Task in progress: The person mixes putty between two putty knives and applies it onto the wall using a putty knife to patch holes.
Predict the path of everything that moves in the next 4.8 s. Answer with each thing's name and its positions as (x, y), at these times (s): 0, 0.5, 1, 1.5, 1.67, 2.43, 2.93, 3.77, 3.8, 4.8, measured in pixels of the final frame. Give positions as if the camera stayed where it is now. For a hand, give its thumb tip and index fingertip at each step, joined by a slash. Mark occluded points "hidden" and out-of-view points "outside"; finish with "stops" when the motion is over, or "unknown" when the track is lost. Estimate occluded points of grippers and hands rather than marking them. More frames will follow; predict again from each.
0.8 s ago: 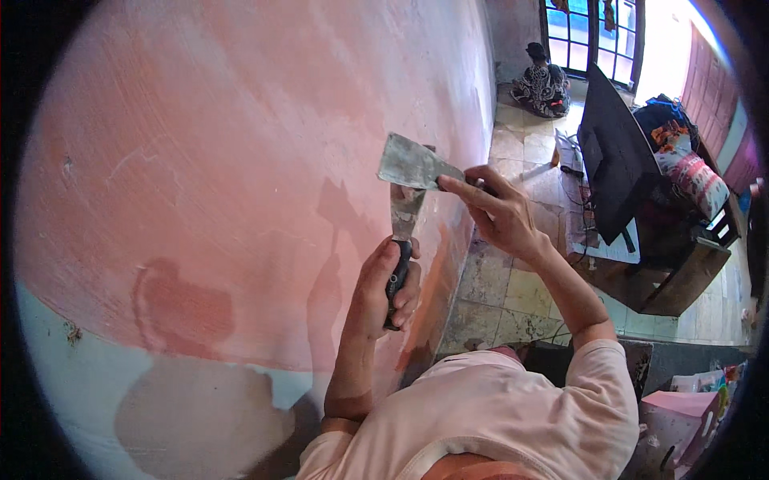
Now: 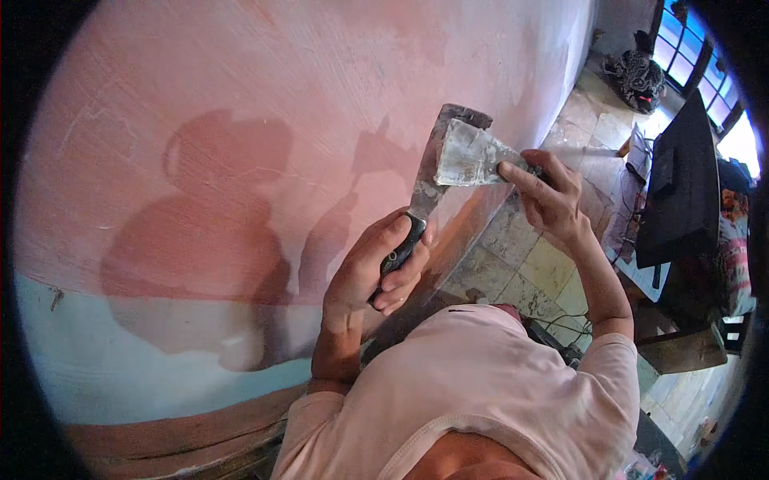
narrow putty knife with black handle: (422, 204) (436, 214) (424, 201) (424, 197) (426, 199) (448, 196) (450, 202) (449, 203) (450, 202) (464, 208)
wide putty knife: (495, 162) (506, 171) (525, 157) (507, 151) (505, 158) (499, 192) (507, 184) (511, 181) (508, 181) (522, 182)
left hand: (398, 209)/(427, 236) (414, 219)/(436, 245) (407, 213)/(429, 237) (417, 209)/(432, 226) (419, 211)/(431, 227) (449, 203)/(457, 218) (444, 210)/(454, 227) (440, 214)/(451, 227) (442, 214)/(452, 227) (456, 221)/(464, 235)
right hand: (522, 179)/(498, 164) (524, 184)/(511, 166) (537, 170)/(527, 150) (530, 160)/(513, 140) (525, 166)/(509, 143) (519, 205)/(504, 177) (524, 189)/(509, 168) (527, 185)/(511, 167) (525, 188)/(510, 169) (536, 189)/(523, 173)

